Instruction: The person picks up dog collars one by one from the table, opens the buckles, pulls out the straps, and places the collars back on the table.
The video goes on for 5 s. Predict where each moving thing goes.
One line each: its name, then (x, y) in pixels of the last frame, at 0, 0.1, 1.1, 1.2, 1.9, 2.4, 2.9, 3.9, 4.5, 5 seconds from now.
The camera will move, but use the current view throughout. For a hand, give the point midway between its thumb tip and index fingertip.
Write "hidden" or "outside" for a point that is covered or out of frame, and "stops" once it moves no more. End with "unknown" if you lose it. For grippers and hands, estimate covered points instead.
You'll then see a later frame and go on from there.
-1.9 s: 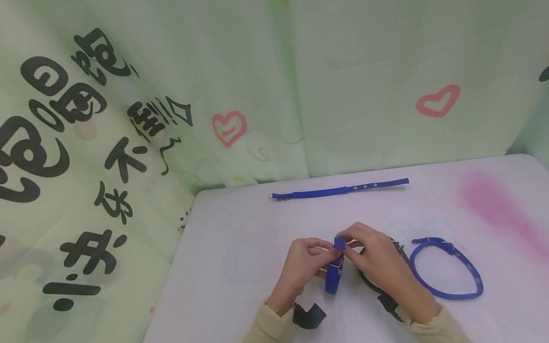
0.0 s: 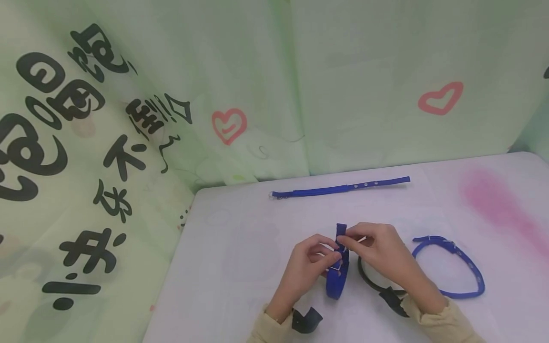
blue dog collar: (335, 284) (336, 285) (341, 275) (342, 277) (344, 275) (349, 272) (355, 272) (340, 264) (329, 247) (347, 246)
left hand: (345, 247) (345, 248) (337, 240) (335, 238) (322, 232) (313, 230) (313, 228) (310, 224) (296, 221) (281, 219)
right hand: (345, 238) (345, 238) (351, 235) (352, 235) (363, 235) (380, 226) (391, 217) (326, 241) (338, 252) (358, 249)

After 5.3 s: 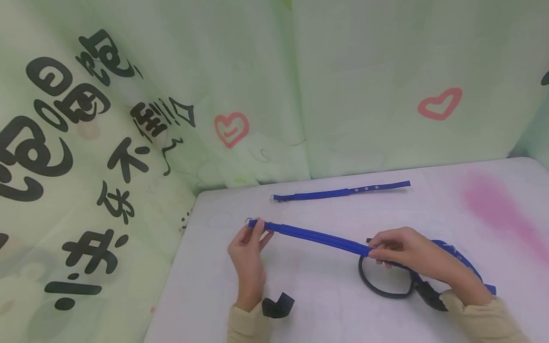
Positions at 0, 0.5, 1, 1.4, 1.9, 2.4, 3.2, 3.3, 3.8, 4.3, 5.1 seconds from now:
blue dog collar: (347, 245) (344, 241) (331, 237) (337, 230) (341, 219) (344, 208) (346, 205) stops
left hand: (272, 220) (258, 217) (249, 217) (254, 215) (263, 210) (270, 205) (277, 206) (278, 206) (277, 206) (270, 210) (296, 216)
right hand: (375, 252) (398, 255) (420, 254) (428, 243) (428, 223) (423, 202) (420, 195) (421, 195) (420, 193) (423, 188) (413, 207)

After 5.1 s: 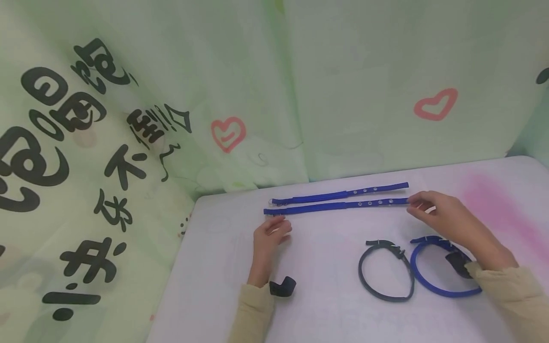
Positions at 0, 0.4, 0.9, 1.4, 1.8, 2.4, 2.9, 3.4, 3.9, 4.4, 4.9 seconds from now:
black dog collar: (385, 298) (385, 298) (385, 298) (385, 298) (386, 301) (385, 298) (378, 300) (368, 303) (355, 295) (356, 306) (360, 310)
left hand: (294, 219) (317, 223) (345, 233) (365, 250) (369, 260) (364, 259) (354, 243) (359, 245) (356, 245) stops
right hand: (411, 207) (405, 223) (399, 238) (397, 247) (396, 250) (394, 245) (383, 242) (373, 245) (356, 245) (358, 243) (360, 237)

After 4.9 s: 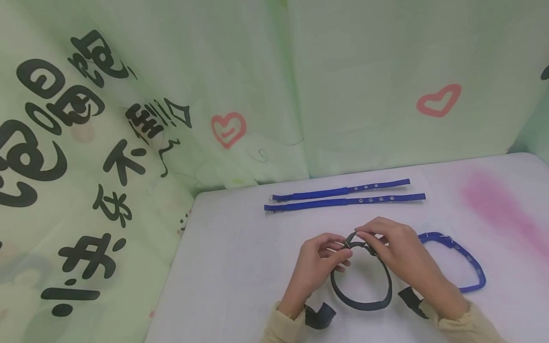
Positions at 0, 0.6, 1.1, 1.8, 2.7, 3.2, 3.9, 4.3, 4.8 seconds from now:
black dog collar: (362, 306) (367, 302) (365, 292) (360, 291) (343, 279) (346, 276) (350, 278) stops

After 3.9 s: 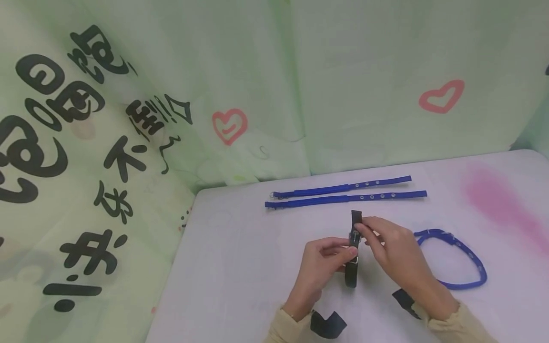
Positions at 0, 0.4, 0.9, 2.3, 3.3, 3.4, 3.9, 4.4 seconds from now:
black dog collar: (351, 275) (349, 275) (352, 277) (359, 286) (363, 273) stops
left hand: (361, 243) (358, 241) (361, 242) (349, 235) (327, 220) (325, 221) (322, 223) (318, 221)
right hand: (363, 227) (361, 227) (360, 226) (362, 235) (381, 228) (384, 227) (394, 223) (404, 225)

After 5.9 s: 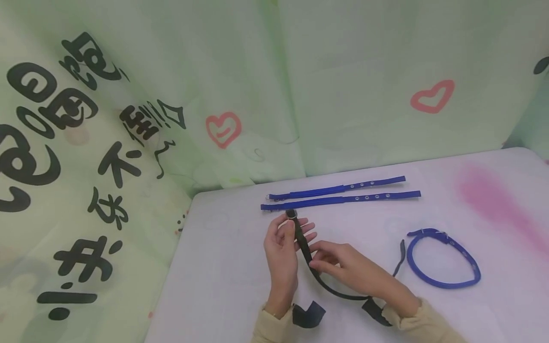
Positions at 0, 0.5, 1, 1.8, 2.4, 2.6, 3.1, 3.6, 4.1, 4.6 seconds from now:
black dog collar: (341, 295) (338, 284) (330, 259) (337, 242) (335, 234) (329, 230) (330, 226) (337, 220) (340, 218) (341, 217)
left hand: (300, 215) (294, 217) (280, 216) (254, 216) (251, 217) (247, 217) (249, 217) (259, 216) (268, 215) (271, 214)
right hand: (315, 257) (319, 260) (324, 258) (359, 248) (391, 240) (403, 236) (420, 224) (424, 213) (420, 207) (420, 205)

